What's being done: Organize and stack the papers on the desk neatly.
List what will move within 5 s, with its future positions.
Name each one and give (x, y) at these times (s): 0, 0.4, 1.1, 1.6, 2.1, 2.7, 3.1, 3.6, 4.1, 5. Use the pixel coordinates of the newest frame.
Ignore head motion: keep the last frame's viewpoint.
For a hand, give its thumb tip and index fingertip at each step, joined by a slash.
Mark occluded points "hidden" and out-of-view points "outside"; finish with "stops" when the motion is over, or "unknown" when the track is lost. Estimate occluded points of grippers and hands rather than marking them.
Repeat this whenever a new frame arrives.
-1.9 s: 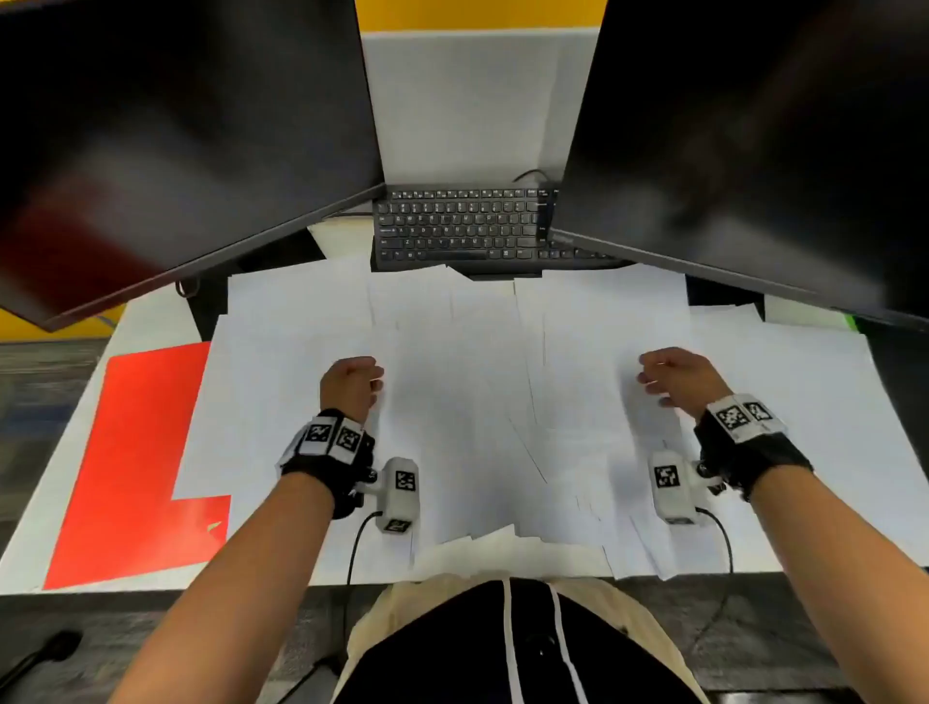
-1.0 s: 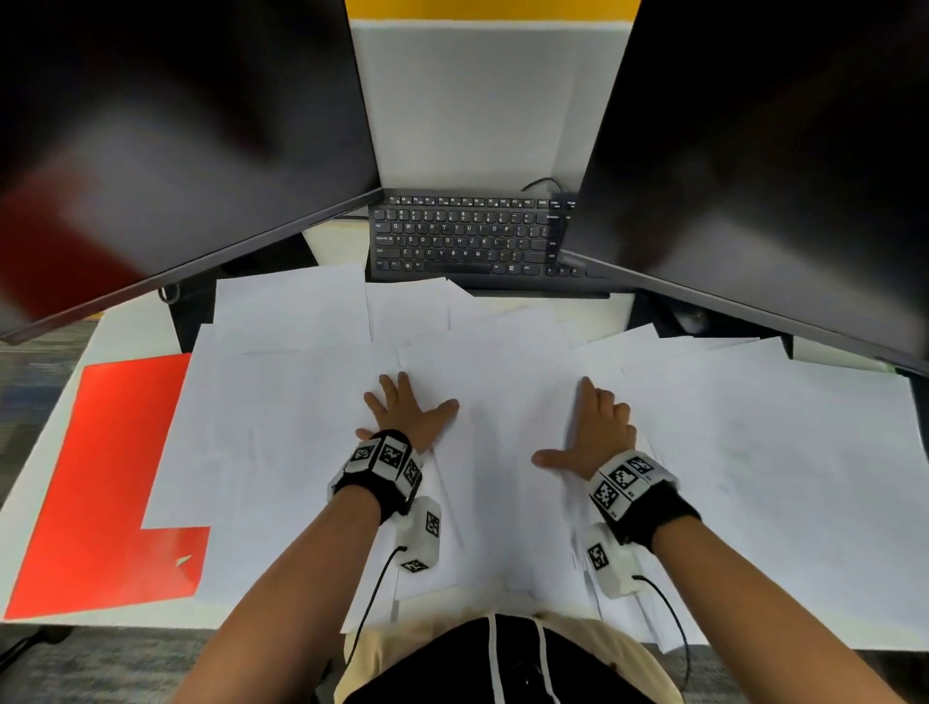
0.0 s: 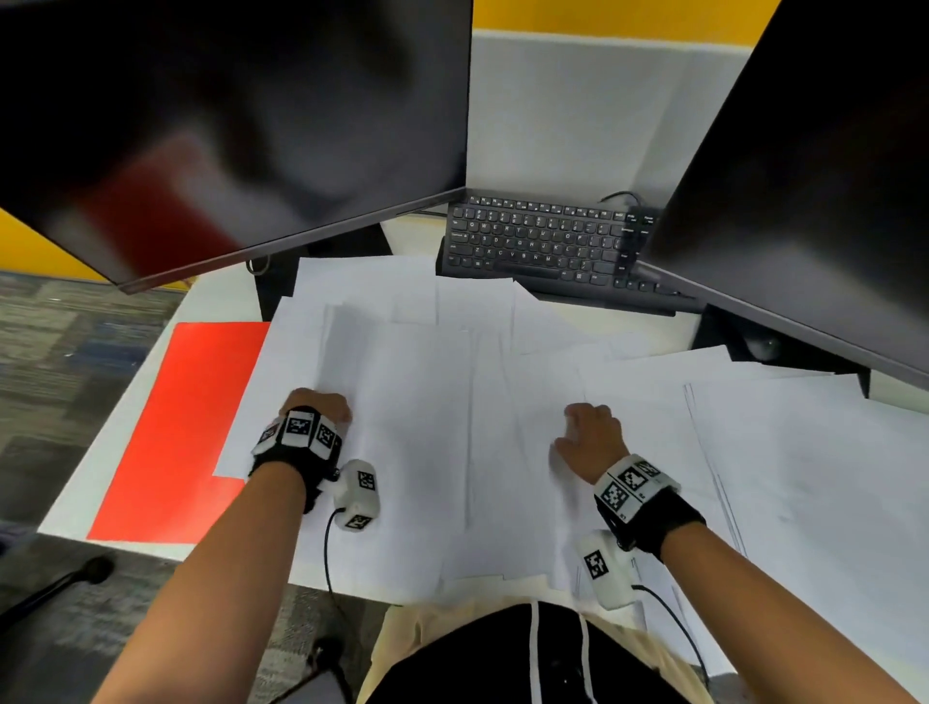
stack of white paper: (406, 443) (427, 432) (452, 434) (435, 426) (429, 413) (493, 255) (515, 303) (516, 302) (524, 307) (505, 302)
left hand: (349, 412)/(321, 414) (357, 415)/(313, 414) (367, 417)/(363, 420) (381, 387)/(361, 403) (375, 409)/(374, 382) (424, 311)/(413, 284) (449, 307)/(423, 266) (459, 320)/(449, 284) (457, 295)/(428, 255) (460, 289)/(445, 259)
right hand: (558, 439)/(563, 421) (554, 434)/(648, 409) (604, 419)/(615, 389) (566, 396)/(555, 386) (510, 400)/(519, 403) (571, 311)/(591, 274) (583, 308)/(623, 267) (581, 335)/(632, 262) (615, 310)/(662, 247) (604, 268)/(583, 205)

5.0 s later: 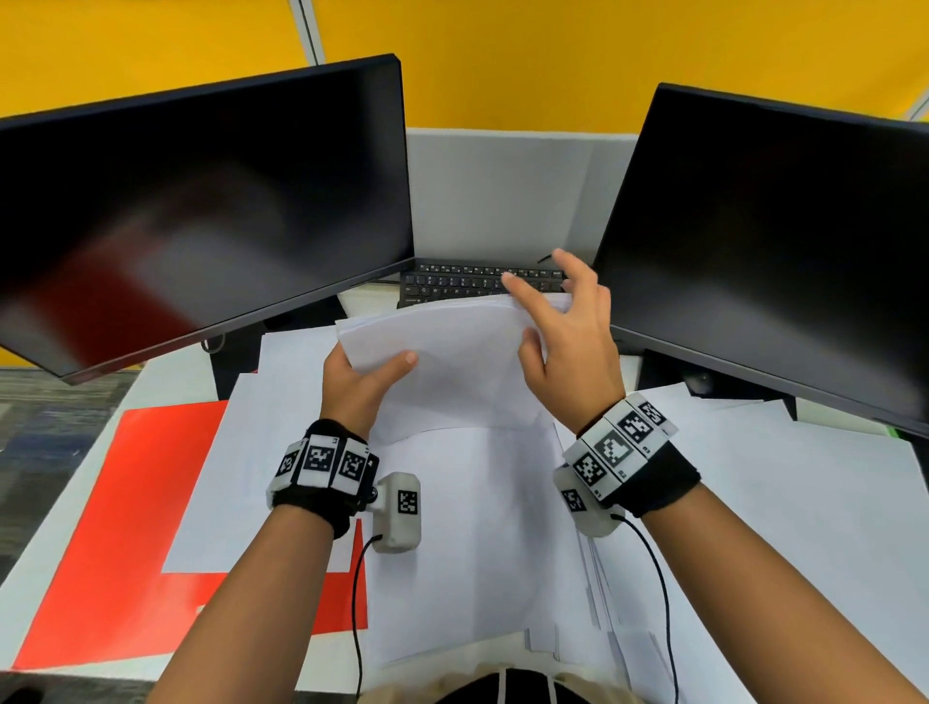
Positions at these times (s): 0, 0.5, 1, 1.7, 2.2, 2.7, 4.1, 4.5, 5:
stack of white paper: (453, 366) (463, 360) (473, 355) (346, 483) (321, 462) (313, 450) (285, 455) (306, 454) (309, 473)
few white paper sheets: hidden hidden hidden (474, 502) (474, 457) (541, 412) (413, 401) (464, 372) (412, 417)
left hand: (411, 356)/(395, 330) (403, 346)/(400, 327) (430, 395)/(414, 371) (277, 508)/(278, 494) (253, 486)/(253, 465) (244, 465)/(240, 450) (222, 478)/(214, 468) (247, 479)/(239, 465) (301, 442)/(297, 448)
right hand: (539, 328)/(514, 275) (547, 345)/(585, 276) (525, 384)/(531, 350) (493, 520)/(548, 485) (537, 451)/(536, 436) (581, 355)/(582, 348) (453, 384)/(477, 365) (518, 345)/(516, 342) (468, 413)/(467, 408)

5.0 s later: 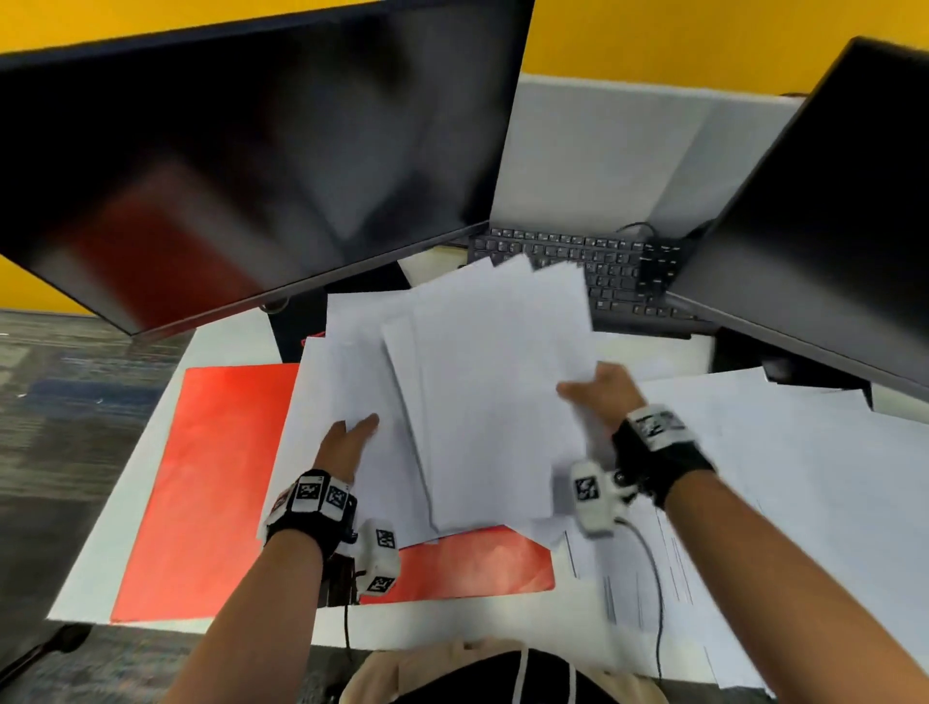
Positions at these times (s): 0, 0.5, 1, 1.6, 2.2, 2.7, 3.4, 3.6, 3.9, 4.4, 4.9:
stack of white paper: (385, 443) (430, 436) (371, 419) (382, 429) (407, 445) (434, 439) (406, 431) (402, 445) (378, 440) (312, 459) (292, 464)
few white paper sheets: hidden (458, 302) (484, 374) (512, 345) (489, 378) hidden hidden hidden hidden hidden hidden
few white paper sheets: hidden hidden hidden hidden hidden (569, 397) (549, 412) (551, 410) (544, 398) (541, 322) (427, 410)
left hand: (381, 412)/(367, 415) (389, 449)/(371, 415) (331, 444)/(317, 412) (341, 447)/(332, 412) (376, 398)/(367, 402) (399, 437)/(387, 417) (369, 443)/(362, 420) (369, 464)/(366, 447) (332, 461)/(323, 434) (269, 484)/(265, 457) (265, 489)/(255, 462)
right hand: (557, 391)/(556, 386) (469, 440)/(503, 399) (524, 376)/(550, 361) (585, 343)/(579, 341) (575, 379)/(562, 376) (471, 445)/(519, 398) (585, 441)/(606, 448) (578, 441)/(594, 441) (588, 416)/(592, 406) (606, 343)/(604, 317) (470, 395)/(500, 379)

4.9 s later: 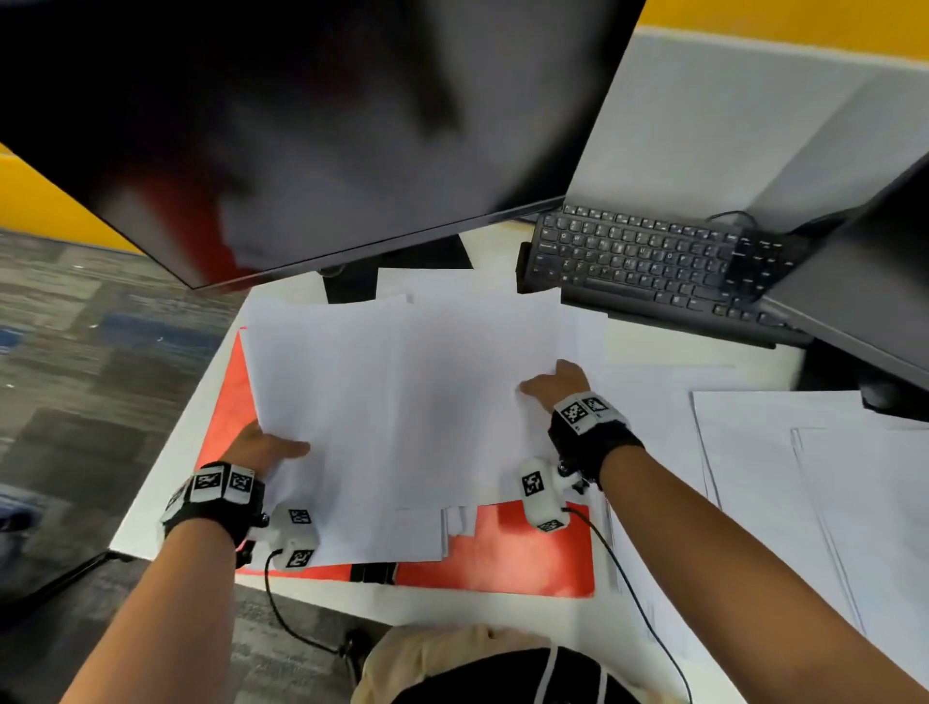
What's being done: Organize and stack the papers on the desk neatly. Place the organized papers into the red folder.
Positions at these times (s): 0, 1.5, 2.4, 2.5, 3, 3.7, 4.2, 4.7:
stack of white paper: (337, 433) (492, 412) (525, 366) (538, 343) (570, 299) (628, 299) (555, 311) (553, 304)
left hand: (310, 455)/(301, 426) (391, 341)/(394, 352) (478, 356)/(483, 316) (485, 336)/(484, 291) (498, 312)/(466, 261) (508, 302)/(504, 257) (490, 298)/(485, 269) (492, 266)/(474, 232)
right hand: (524, 385)/(555, 370) (590, 403)/(600, 371) (585, 369)/(590, 358) (608, 352)/(609, 334) (664, 320)/(691, 276) (532, 318)/(490, 223) (699, 284)/(750, 212) (640, 303)/(663, 252)

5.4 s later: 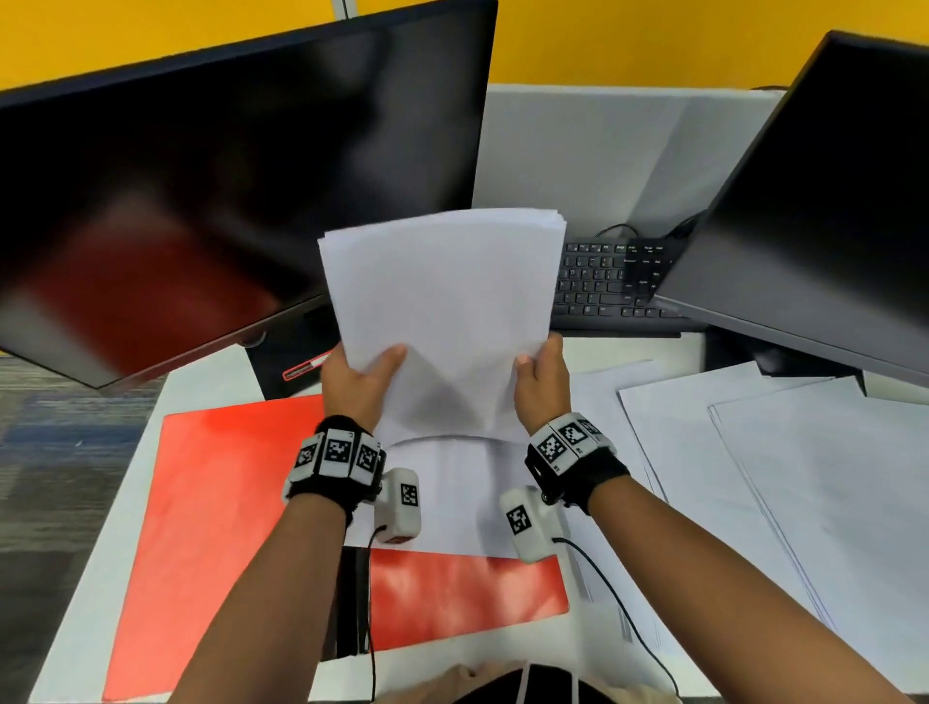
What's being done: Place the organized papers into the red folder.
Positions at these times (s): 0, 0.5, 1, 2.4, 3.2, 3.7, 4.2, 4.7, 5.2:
stack of white paper: (447, 327) (403, 467) (391, 458) (388, 461) (448, 487) (469, 457) (460, 449) (573, 448) (625, 471)
few white paper sheets: (457, 491) (457, 491) (497, 402) (494, 396) (548, 371) hidden hidden hidden hidden
left hand: (400, 347)/(381, 329) (364, 455)/(358, 437) (349, 453)/(335, 429) (349, 457)/(335, 432) (380, 402)/(408, 427) (420, 424)/(398, 419) (415, 461)/(401, 406) (522, 462)/(509, 412) (583, 478)/(559, 432)
right hand: (529, 356)/(528, 343) (476, 460)/(470, 450) (482, 457)/(509, 449) (533, 412)/(531, 419) (597, 386)/(597, 356) (528, 441)/(576, 393) (546, 452)/(576, 402) (756, 479)/(771, 452) (858, 506)/outside

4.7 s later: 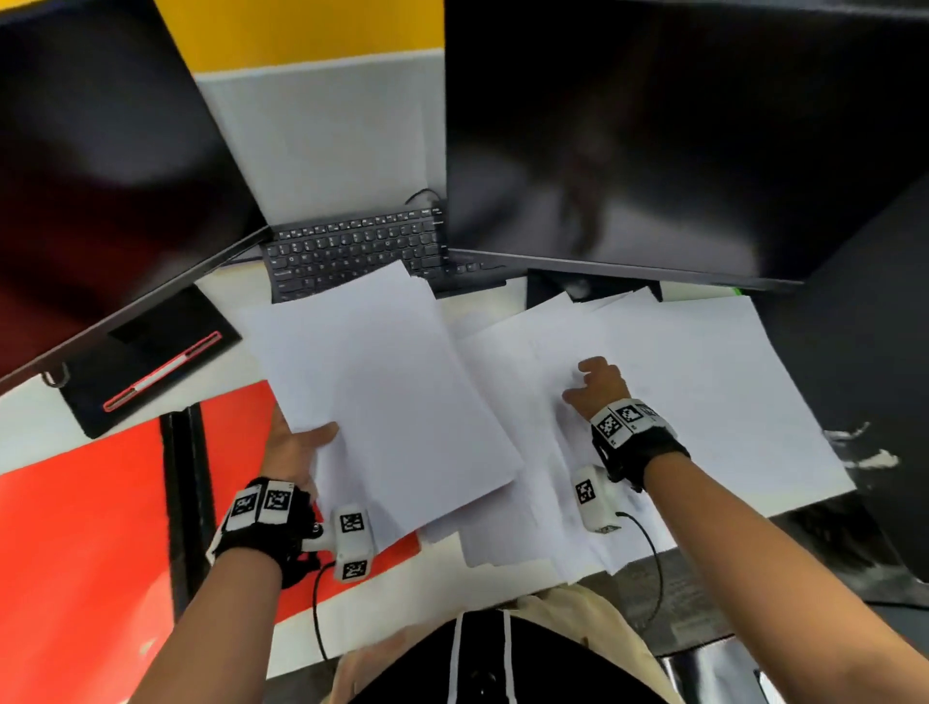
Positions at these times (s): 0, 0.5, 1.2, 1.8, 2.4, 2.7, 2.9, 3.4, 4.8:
stack of white paper: (389, 406) (455, 416) (416, 440) (395, 465) (420, 449) (417, 446) (416, 443) (402, 452) (410, 451)
smudged white paper sheets: (639, 385) (628, 401) (592, 390) (499, 300) (457, 413) (433, 425) (428, 427) (405, 438) (417, 434)
few white paper sheets: hidden hidden hidden (581, 371) (581, 371) (581, 371) (581, 371) (581, 371) (571, 399)
left hand: (340, 431)/(318, 388) (411, 432)/(387, 396) (365, 460)/(338, 418) (356, 470)/(327, 441) (342, 433)/(342, 432) (372, 465)/(335, 438) (336, 427)/(319, 431) (348, 440)/(316, 435) (351, 460)/(312, 440)
right hand: (566, 395)/(580, 368) (658, 397)/(712, 360) (677, 315)/(665, 305) (628, 260)/(612, 251) (522, 379)/(515, 374) (485, 391)/(493, 357) (485, 383)/(494, 353) (429, 423)/(450, 365) (608, 355)/(591, 348)

